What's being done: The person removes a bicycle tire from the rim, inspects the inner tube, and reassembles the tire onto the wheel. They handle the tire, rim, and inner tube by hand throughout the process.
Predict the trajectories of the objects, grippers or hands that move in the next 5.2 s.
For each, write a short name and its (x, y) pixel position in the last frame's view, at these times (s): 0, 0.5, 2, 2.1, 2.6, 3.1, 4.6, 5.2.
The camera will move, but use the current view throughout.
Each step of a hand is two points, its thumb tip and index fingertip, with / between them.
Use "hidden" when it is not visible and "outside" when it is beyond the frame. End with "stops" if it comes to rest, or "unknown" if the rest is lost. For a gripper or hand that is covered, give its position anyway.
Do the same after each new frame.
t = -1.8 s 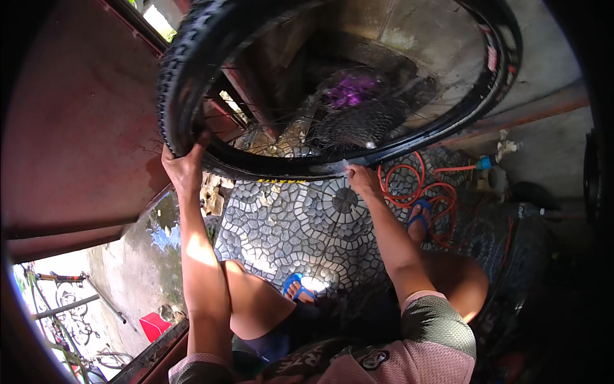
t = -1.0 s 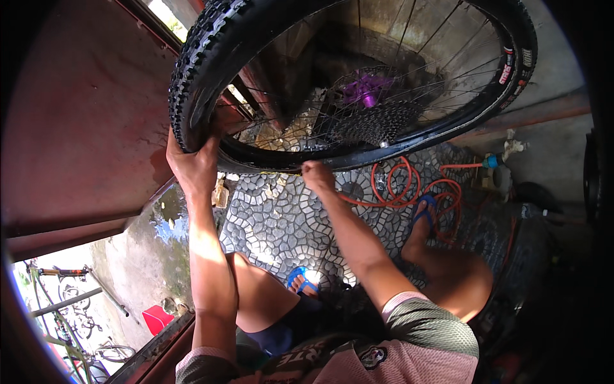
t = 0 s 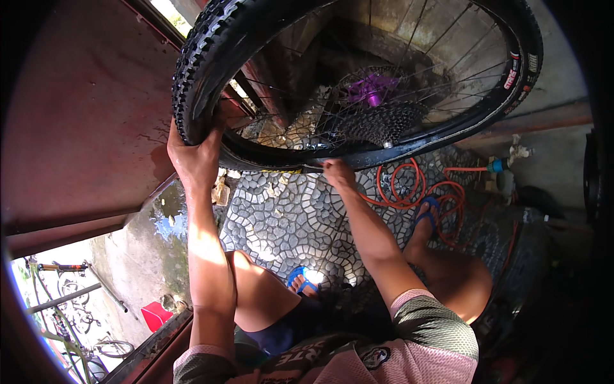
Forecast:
bicycle wheel with black tire and purple hub: (365, 84) (366, 86) (363, 84) (383, 84) (359, 75) (358, 75) (373, 80) (364, 84)
left hand: (219, 116)/(205, 106) (223, 119)/(209, 108) (213, 147)/(194, 107) (225, 142)/(207, 101) (238, 155)/(213, 132) (248, 158)/(238, 144) (254, 161)/(251, 146) (247, 170)/(244, 159)
right hand: (325, 164)/(324, 165) (282, 160)/(283, 163) (238, 155)/(243, 144) (278, 156)/(284, 155) (340, 169)/(339, 169) (344, 169)/(343, 169) (325, 158)/(325, 158) (335, 171)/(333, 172)

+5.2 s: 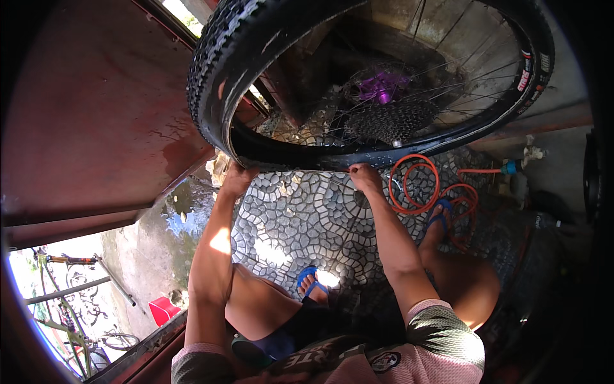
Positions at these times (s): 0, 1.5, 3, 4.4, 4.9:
bicycle wheel with black tire and purple hub: (376, 83) (372, 84) (373, 79) (374, 75) (367, 74)
thin orange water hose: (424, 194) (414, 193) (412, 155) (436, 189) (431, 192)
left hand: (258, 169)/(255, 158) (220, 156)/(222, 136) (252, 128)/(214, 106) (293, 172)/(296, 183) (292, 163)/(293, 156)
right hand: (347, 171)/(345, 171) (247, 156)/(250, 157) (334, 157)/(337, 156) (369, 180)/(365, 171) (333, 190)/(328, 179)

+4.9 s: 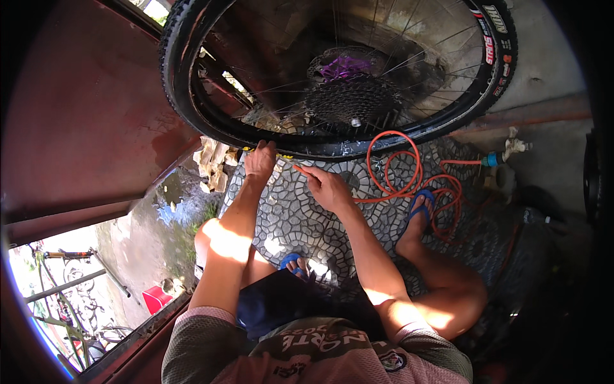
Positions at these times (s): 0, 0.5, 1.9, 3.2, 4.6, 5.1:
bicycle wheel with black tire and purple hub: (343, 65) (338, 66) (327, 71) (339, 63) (326, 107) (325, 89)
thin orange water hose: (408, 180) (409, 181) (454, 188) (440, 186) (415, 176) (428, 171)
left hand: (273, 153)/(273, 146) (285, 149)/(280, 147) (425, 153)/(423, 135) (209, 121)/(198, 116) outside outside
right hand: (309, 178)/(305, 167) (340, 181)/(338, 172) (426, 164)/(423, 154) (410, 143)/(412, 143) (436, 132)/(433, 133) (417, 144)/(417, 146)

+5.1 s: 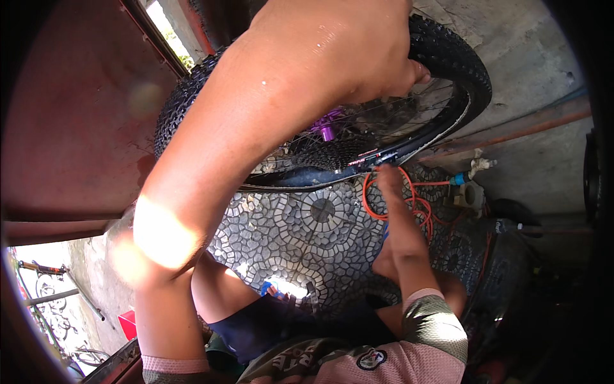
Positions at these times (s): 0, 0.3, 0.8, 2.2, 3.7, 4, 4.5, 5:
bicycle wheel with black tire and purple hub: (326, 125) (320, 116) (319, 115) (333, 217) (355, 107) (351, 104) (312, 95) (255, 120)
thin orange water hose: (408, 200) (387, 201) (384, 212) (409, 223) (406, 213) (411, 209) (394, 199) (394, 199)
left hand: (419, 61)/(386, 29) (401, 59)/(368, 22) (399, 43)/(356, 13) (242, 300)/(249, 267) (325, 99)/(259, 86) (334, 43)/(298, 39) (340, 10)/(334, 51) outside/(224, 49)
right hand: (397, 176)/(397, 178) (392, 172)/(396, 175) (313, 196)/(309, 192) (457, 206)/(460, 182) (353, 190)/(353, 189) (354, 184)/(352, 180) (323, 190)/(326, 176) (285, 207)/(295, 187)

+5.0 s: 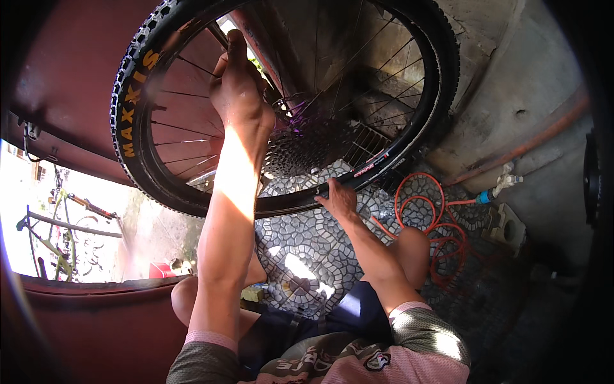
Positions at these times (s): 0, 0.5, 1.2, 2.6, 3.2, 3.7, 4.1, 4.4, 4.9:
bicycle wheel with black tire and purple hub: (290, 113) (273, 135) (251, 138) (356, 227) (367, 244) (395, 224) (407, 233) (411, 235) (411, 228)
left hand: (233, 35)/(246, 60) (222, 66)/(230, 89) (264, 84)/(271, 104) (303, 344)/(307, 347) (251, 164)/(276, 178) (270, 142)/(281, 151) (276, 163)/(287, 175) (275, 164)/(280, 171) (273, 149)/(274, 155)
right hand: (315, 198)/(328, 183) (304, 208)/(307, 203) (434, 151)/(436, 135) (370, 225)/(386, 224) (437, 288)/(444, 292) (470, 286)/(489, 289) (464, 298)/(486, 299) (452, 301)/(478, 305) (456, 307)/(479, 317)

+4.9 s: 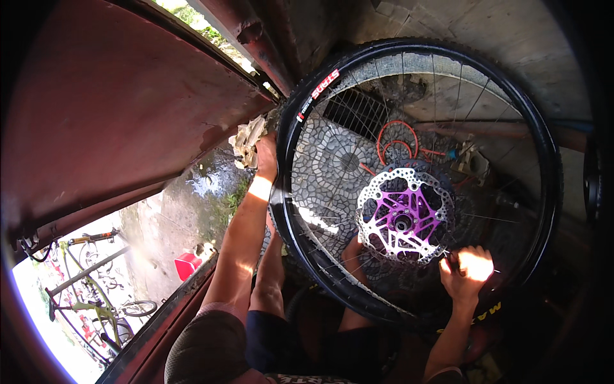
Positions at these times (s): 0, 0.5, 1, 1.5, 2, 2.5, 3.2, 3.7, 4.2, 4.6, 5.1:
bicycle wheel with black tire and purple hub: (411, 197) (429, 204) (385, 200) (357, 201) (353, 210) (344, 212) (184, 251) (167, 265) (183, 272) (177, 279) (179, 282)
left hand: (277, 137)/(277, 140) (226, 163)/(247, 164) (243, 150)/(250, 141) (226, 138)/(213, 141) (194, 188)/(182, 180) (355, 341)/(328, 310) (194, 295)/(182, 288) (156, 288)/(154, 288) (182, 297)/(183, 305) (180, 303)/(166, 310) (309, 350)/(295, 352)
right hand: (445, 258)/(457, 266) (471, 275)/(478, 279) (456, 259)/(465, 267) (425, 255)/(432, 261) (416, 242)/(422, 242) (352, 223)/(359, 216) (157, 289)/(150, 284) (188, 206)/(189, 191) (215, 189)/(217, 174) (215, 206)/(215, 191) (273, 214)/(269, 195)

